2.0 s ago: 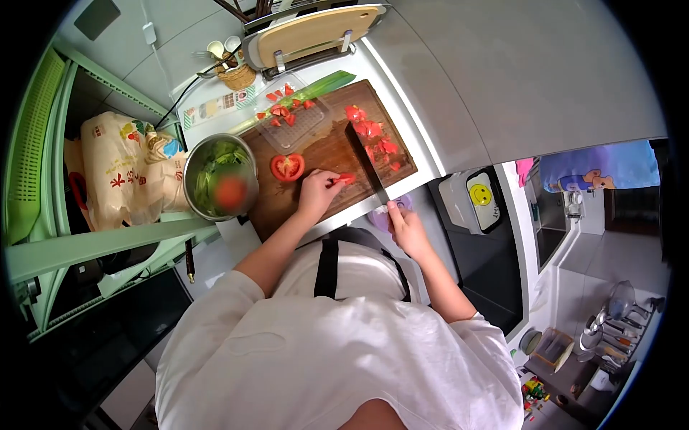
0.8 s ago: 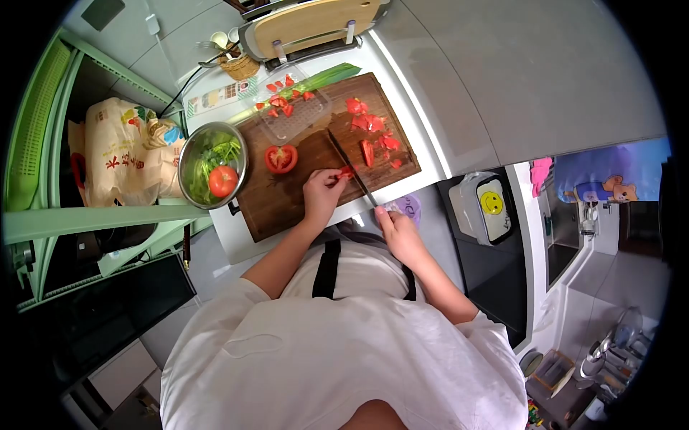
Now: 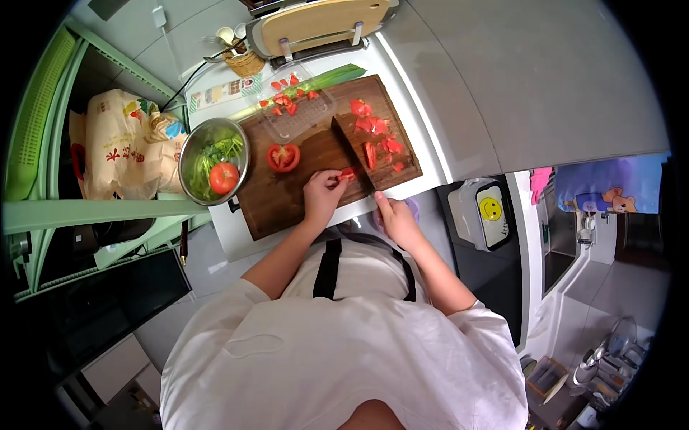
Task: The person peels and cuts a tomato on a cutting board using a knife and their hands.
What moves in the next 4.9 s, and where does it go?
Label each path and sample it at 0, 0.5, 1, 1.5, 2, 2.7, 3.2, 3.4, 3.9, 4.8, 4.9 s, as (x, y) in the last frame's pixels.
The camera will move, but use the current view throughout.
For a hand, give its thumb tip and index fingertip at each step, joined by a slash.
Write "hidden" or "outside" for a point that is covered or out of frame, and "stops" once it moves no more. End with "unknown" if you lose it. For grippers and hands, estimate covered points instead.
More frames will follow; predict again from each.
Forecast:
black cleaver knife: (356, 161) (354, 174) (350, 171) (346, 158) (343, 170) (340, 167) (338, 162) (362, 159) (390, 173) (380, 181) (377, 180)
left hand: (344, 180)/(339, 174) (343, 181)/(339, 176) (343, 181)/(339, 176) (343, 183)/(339, 177) (336, 185)/(333, 180) (338, 184)/(336, 180) (336, 183)/(333, 179) (330, 173)/(327, 169) (345, 184)/(342, 151) (346, 183)/(348, 160) (344, 183)/(345, 161)
right hand: (377, 193)/(380, 219) (378, 211)/(382, 233) (374, 206)/(379, 227) (366, 192)/(369, 213) (370, 209)/(375, 233) (363, 204)/(370, 226) (361, 197)/(365, 217) (388, 204)/(388, 229) (415, 217)/(408, 243) (399, 215)/(393, 240) (397, 210)/(390, 236)

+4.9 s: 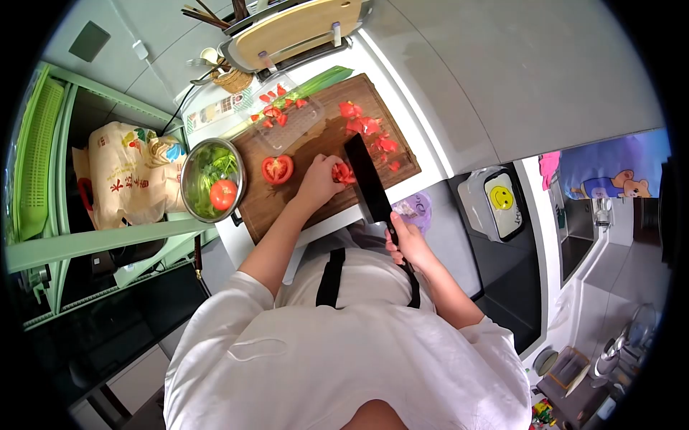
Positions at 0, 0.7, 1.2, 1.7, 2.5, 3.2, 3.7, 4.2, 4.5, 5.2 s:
black cleaver knife: (370, 183) (337, 144) (295, 106) (309, 80) (421, 148) (379, 166) (353, 182) (349, 181) (345, 174) (346, 170)
tomato wedge: (342, 173) (308, 138) (276, 116) stops
tomato wedge: (364, 156) (364, 156) hidden hidden (363, 161) (342, 166) (332, 178) stops
left hand: (340, 188)/(339, 166) (316, 149)/(309, 131) (279, 124)/(274, 108) (280, 122)/(277, 111) (357, 167)/(358, 157) (336, 174)/(332, 168) stops
right hand: (393, 212)/(389, 239) (365, 168)/(363, 200) (318, 127)/(336, 149) (339, 109)/(346, 141) (449, 185)/(433, 216) (409, 206)/(405, 233) (385, 219)/(393, 242) (380, 216)/(388, 235) (375, 211)/(384, 230) (373, 205)/(381, 232)

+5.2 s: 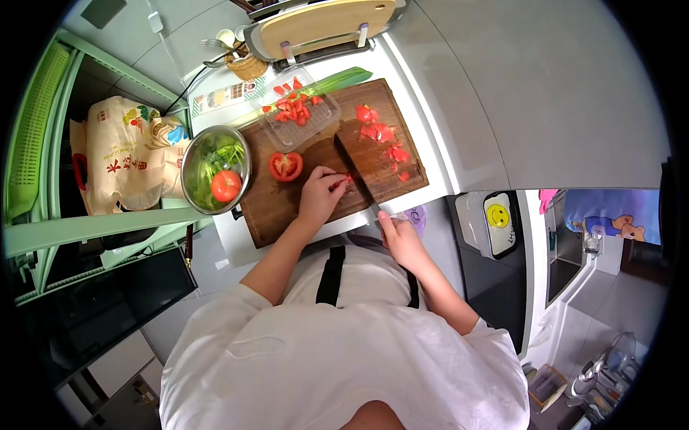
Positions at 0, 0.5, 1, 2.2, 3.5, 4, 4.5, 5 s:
black cleaver knife: (358, 176) (362, 174) (360, 186) (348, 170) (354, 178) (341, 173) (397, 187) (368, 191)
right hand: (382, 214)/(386, 241) (382, 209)/(381, 237) (385, 227)/(389, 252) (368, 209)/(372, 228) (376, 219)/(382, 244) (362, 211)/(370, 229) (422, 221)/(415, 247) (397, 232)/(396, 256)

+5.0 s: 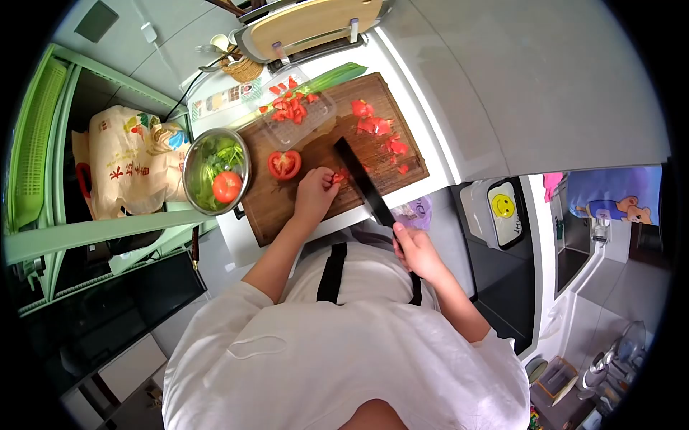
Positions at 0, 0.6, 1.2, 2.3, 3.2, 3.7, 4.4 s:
black cleaver knife: (366, 185) (340, 183) (337, 174) (387, 166) (386, 183) (355, 146) (392, 118)
tomato wedge: (339, 177) (338, 178) (336, 179) (344, 174) (350, 168) (321, 132) (296, 113)
left hand: (337, 183)/(332, 177) (334, 184)/(331, 182) (333, 185)/(330, 184) (338, 185)/(330, 171) (347, 180)/(347, 160) (325, 139)/(318, 123) (321, 127)/(319, 120)
right hand: (396, 224)/(397, 248) (371, 221)/(380, 238) (365, 212)/(374, 231) (412, 208)/(407, 233) (415, 207)/(407, 234) (384, 169)/(378, 202) (428, 160)/(417, 194)

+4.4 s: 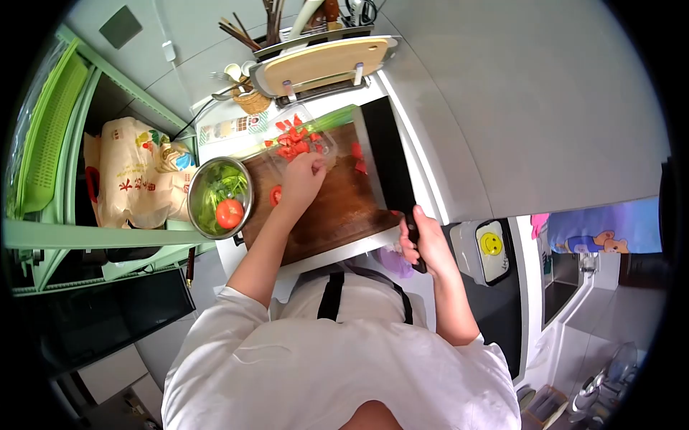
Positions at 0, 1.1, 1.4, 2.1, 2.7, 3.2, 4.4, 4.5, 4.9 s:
black cleaver knife: (388, 164) (417, 213) (406, 185) (398, 211) (390, 212) (376, 209) (362, 200) (361, 197) (353, 196)
tomato half: (278, 196) (285, 199) (284, 199) (351, 212) (340, 204) (341, 202) (334, 205) (333, 204) (320, 206)
left hand: (322, 167)/(321, 160) (295, 217)/(272, 197) (301, 211)/(269, 187) (356, 227)/(341, 194) (345, 219)/(324, 190) (345, 220)/(337, 185) (342, 217)/(332, 192) (342, 217)/(331, 192) (333, 218)/(317, 195)
right hand: (418, 204)/(406, 234) (435, 246)/(438, 264) (427, 221)/(426, 245) (417, 253)/(408, 276) (413, 251)/(404, 275) (404, 237)/(398, 263) (387, 226)/(377, 253) (386, 223)/(375, 249) (381, 223)/(370, 251)

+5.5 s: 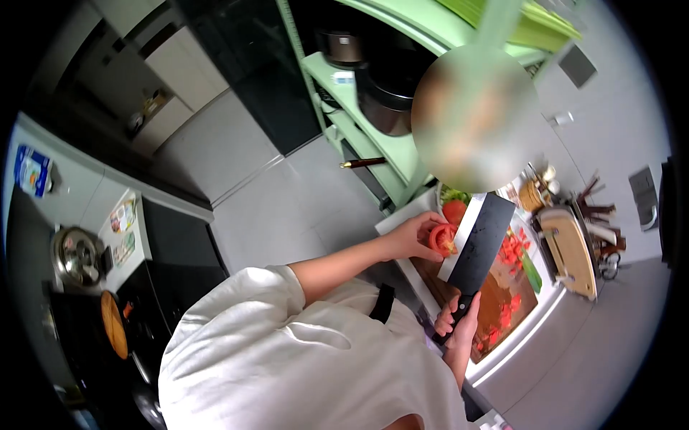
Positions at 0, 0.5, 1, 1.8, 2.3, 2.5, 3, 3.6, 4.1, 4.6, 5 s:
black cleaver knife: (474, 252) (412, 221) (424, 249) (478, 329) (485, 336) (482, 332) (488, 330) (537, 318) (537, 311) (539, 323) (517, 335)
tomato half: (444, 239) (357, 198) (385, 206) (501, 300) (505, 315) (504, 316) (502, 319) (493, 326) (489, 324) (487, 308) (491, 303)
left hand: (439, 261)/(448, 225) (356, 219)/(359, 186) (380, 233)/(392, 187) (488, 310)/(500, 299) (490, 323)/(502, 317) (490, 323)/(502, 318) (490, 323)/(504, 315) (490, 329)/(497, 323) (483, 325)/(497, 319) (481, 307)/(492, 302) (493, 295)/(496, 297)
right hand: (482, 292)/(456, 310) (437, 252)/(409, 276) (416, 306)/(399, 320) (457, 381)/(459, 385) (464, 382)/(463, 389) (462, 377)/(461, 384) (468, 373)/(464, 381) (491, 344)/(499, 349) (500, 340)/(502, 344) (507, 340)/(503, 345) (490, 362)/(480, 366)

